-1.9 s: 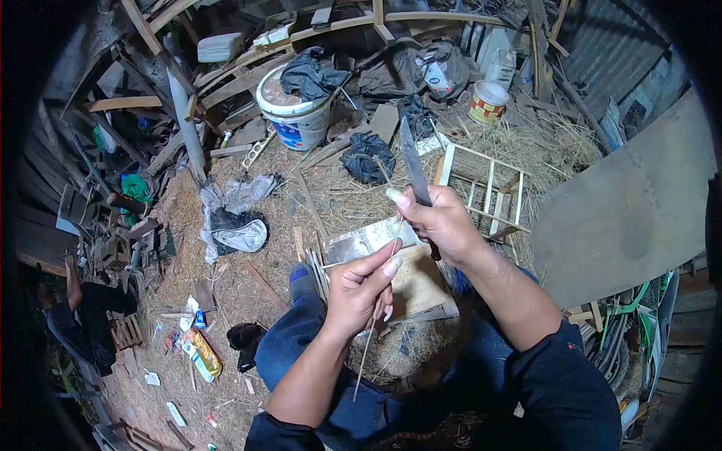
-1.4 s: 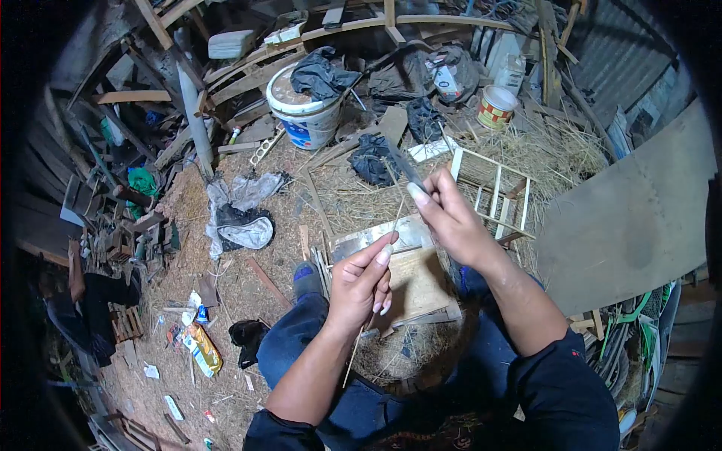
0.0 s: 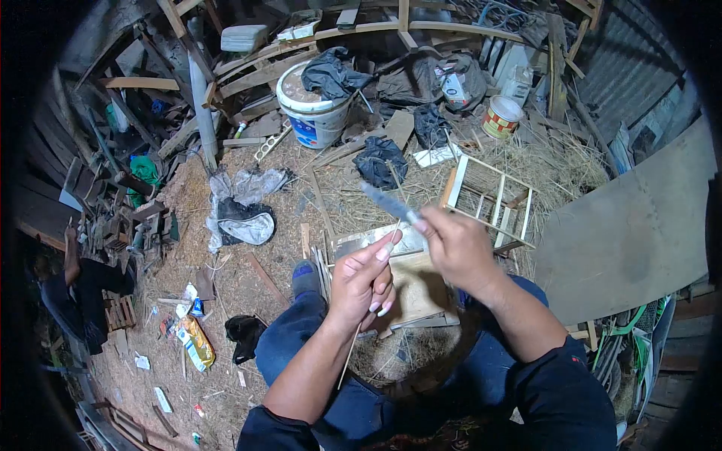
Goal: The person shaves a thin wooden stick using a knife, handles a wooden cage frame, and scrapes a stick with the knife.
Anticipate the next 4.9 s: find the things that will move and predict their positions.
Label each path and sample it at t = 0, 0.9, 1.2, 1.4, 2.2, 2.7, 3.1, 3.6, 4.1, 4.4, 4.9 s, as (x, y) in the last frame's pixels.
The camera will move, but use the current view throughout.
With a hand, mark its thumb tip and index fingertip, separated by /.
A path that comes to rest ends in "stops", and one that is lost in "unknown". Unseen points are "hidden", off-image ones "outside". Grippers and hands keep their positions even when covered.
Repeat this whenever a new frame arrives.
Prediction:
knife with black handle: (415, 220) (411, 223) (413, 221) (415, 220) (414, 219) (398, 233) (419, 212) (448, 202) (520, 330) (529, 364) (560, 343)
thin wooden stick: (369, 300) (362, 304) (364, 304) (368, 301) (366, 299) (365, 297) (371, 296) (394, 295) (444, 342) (465, 374) (477, 393)
left hand: (383, 249)/(400, 234) (381, 250)/(396, 234) (382, 254)/(396, 238) (385, 252)/(394, 236) (384, 248)/(393, 233) (383, 245)/(393, 231) (389, 249)/(397, 231) (410, 263)/(415, 247) (463, 317)/(471, 318) (480, 354)/(485, 355) (495, 376)/(495, 373)
right hand: (424, 218)/(424, 216) (422, 231)/(419, 228) (422, 229)/(420, 225) (425, 226)/(421, 223) (423, 223)/(421, 222) (415, 232)/(410, 228) (402, 224)/(404, 214) (419, 213)/(430, 227) (520, 323)/(500, 334) (528, 364)/(510, 369) (556, 342)/(545, 344)

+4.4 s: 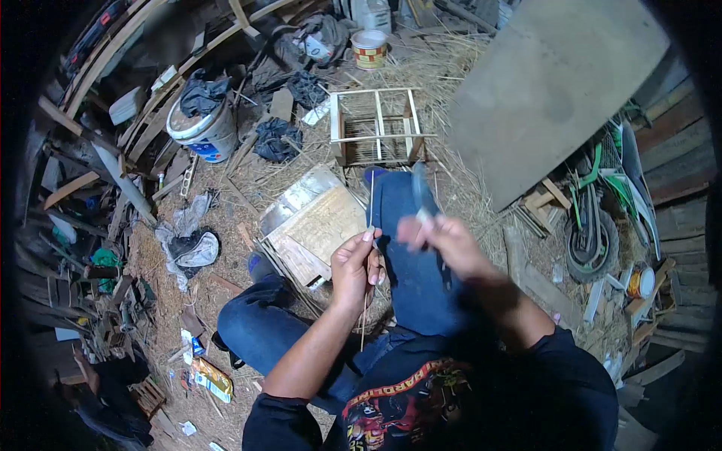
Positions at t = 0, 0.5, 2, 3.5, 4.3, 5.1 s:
knife with black handle: (429, 221) (473, 192) (431, 224) (429, 236) (428, 226) (417, 248)
thin wooden stick: (368, 259) (401, 277) (389, 273) (384, 272) (383, 278) (380, 273)
left hand: (367, 232)/(380, 233) (408, 252)/(414, 251) (400, 243)/(404, 264) (392, 238)/(392, 253) (392, 238)/(393, 258) (391, 256)/(393, 275)
right hand: (424, 220)/(414, 236) (463, 192)/(458, 201) (440, 227)/(426, 208) (439, 241)/(424, 222) (435, 230)/(424, 209) (431, 248)/(413, 231)

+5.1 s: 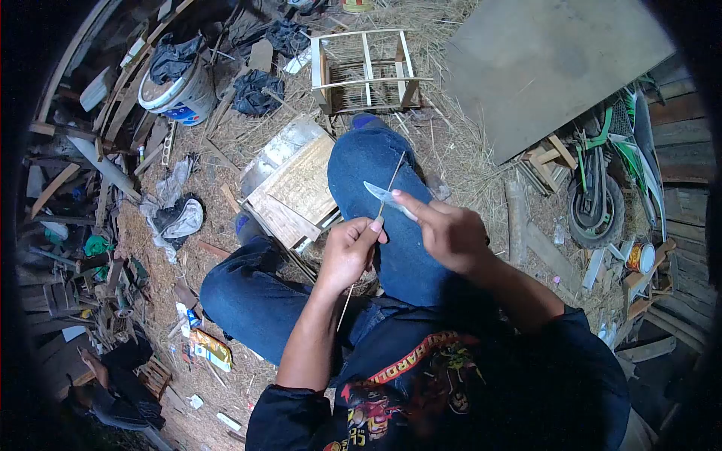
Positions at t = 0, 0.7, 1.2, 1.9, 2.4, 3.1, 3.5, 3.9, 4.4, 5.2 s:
knife with black handle: (411, 211) (425, 184) (427, 182) (420, 204) (416, 214) (418, 199) (415, 208) (414, 206) (421, 211) (421, 195)
thin wooden stick: (367, 241) (367, 241) (367, 241) (363, 251) (362, 255) (367, 253) (366, 253) (368, 251) (367, 252) (370, 256)
right hand: (427, 211)/(406, 190) (440, 187)/(419, 166) (436, 183)/(418, 162) (438, 210)/(412, 185) (437, 212)/(411, 193) (432, 209)/(411, 185) (434, 215)/(410, 195) (431, 217)/(406, 201) (441, 218)/(416, 197) (436, 198)/(412, 177)

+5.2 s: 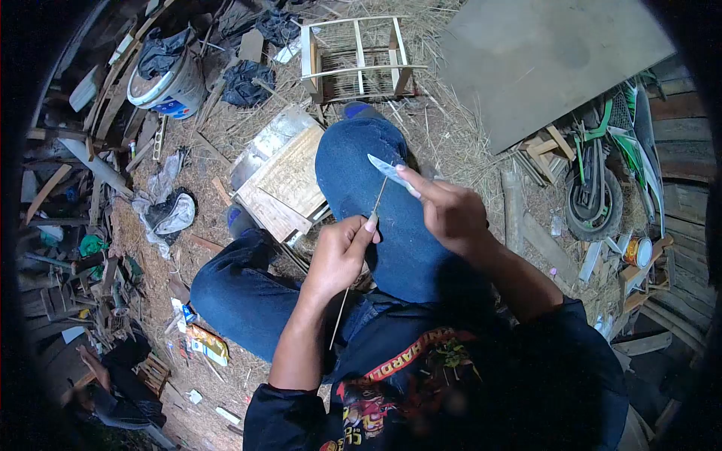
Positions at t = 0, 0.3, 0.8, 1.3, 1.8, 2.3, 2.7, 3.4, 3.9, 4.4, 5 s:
knife with black handle: (413, 188) (414, 190) (406, 212) (403, 216) (401, 219) (409, 210) (418, 199) (412, 204) (418, 197) (418, 201) (404, 224)
thin wooden stick: (360, 254) (358, 252) (362, 245) (362, 244) (362, 238) (366, 239) stops
right hand: (430, 192)/(404, 170) (429, 193)/(404, 170) (424, 216)/(400, 197) (424, 218)/(394, 201) (416, 226)/(393, 206) (428, 215)/(402, 197) (432, 202)/(406, 179) (427, 211)/(402, 193) (430, 210)/(406, 191) (424, 210)/(404, 190) (423, 227)/(399, 213)

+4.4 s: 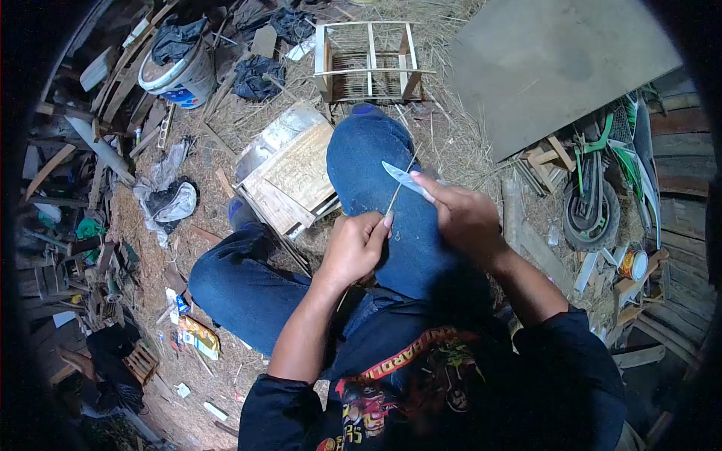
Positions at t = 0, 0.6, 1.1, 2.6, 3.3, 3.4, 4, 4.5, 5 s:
knife with black handle: (426, 193) (411, 216) (411, 217) (430, 203) (431, 204) (429, 205) (437, 181) (374, 132) outside
thin wooden stick: (377, 229) (377, 229) (377, 230) (383, 228) (382, 230) (382, 230) (372, 216) (310, 191) (236, 45)
left hand: (390, 218)/(384, 234) (390, 220)/(382, 233) (389, 221)/(379, 232) (391, 221)/(382, 237) (394, 218)/(388, 235) (393, 218)/(390, 236) (378, 204)/(385, 222) (308, 183)/(328, 198) (220, 129)/(243, 141)
right hand: (431, 202)/(414, 182) (429, 219)/(407, 204) (433, 220)/(403, 202) (439, 206)/(424, 188) (444, 210)/(426, 187) (442, 214)/(422, 190) (424, 193)/(422, 187) (330, 134)/(329, 137) outside

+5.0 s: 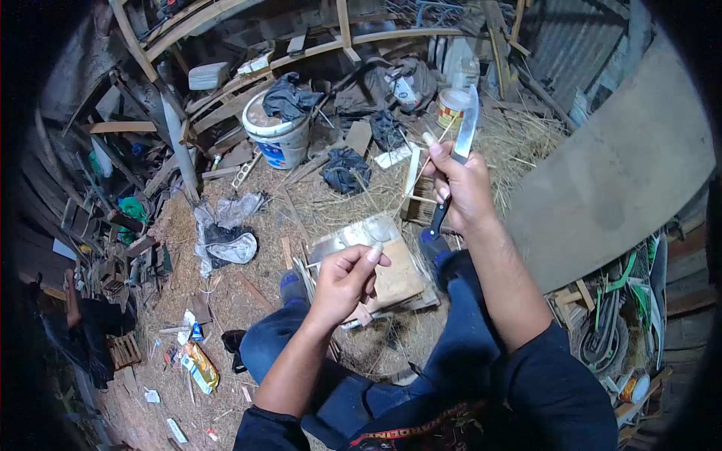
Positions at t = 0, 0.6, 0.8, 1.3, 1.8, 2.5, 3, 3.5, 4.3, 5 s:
knife with black handle: (457, 163) (408, 166) (398, 177) (448, 319) (498, 319) (493, 296) (492, 295) (479, 297) stops
thin wooden stick: (408, 192) (346, 182) (333, 192) (327, 210) (428, 307) (441, 339) (431, 333) (429, 333) stops
left hand: (376, 250)/(385, 263) (296, 206)/(294, 200) (303, 201)/(301, 196) (316, 204)/(322, 208) (434, 270)/(440, 272) (458, 310)/(460, 318) (449, 296)/(446, 315) (447, 301)/(447, 316) (445, 311)/(444, 325) (443, 308)/(444, 325)
right hand: (431, 146)/(429, 156) (395, 145)/(388, 150) (384, 160)/(379, 164) (440, 306)/(424, 313) (493, 320)/(471, 321) (495, 295)/(491, 302) (492, 301)/(491, 287) (488, 308)/(479, 289) (487, 302)/(477, 283) (487, 299)/(479, 283)

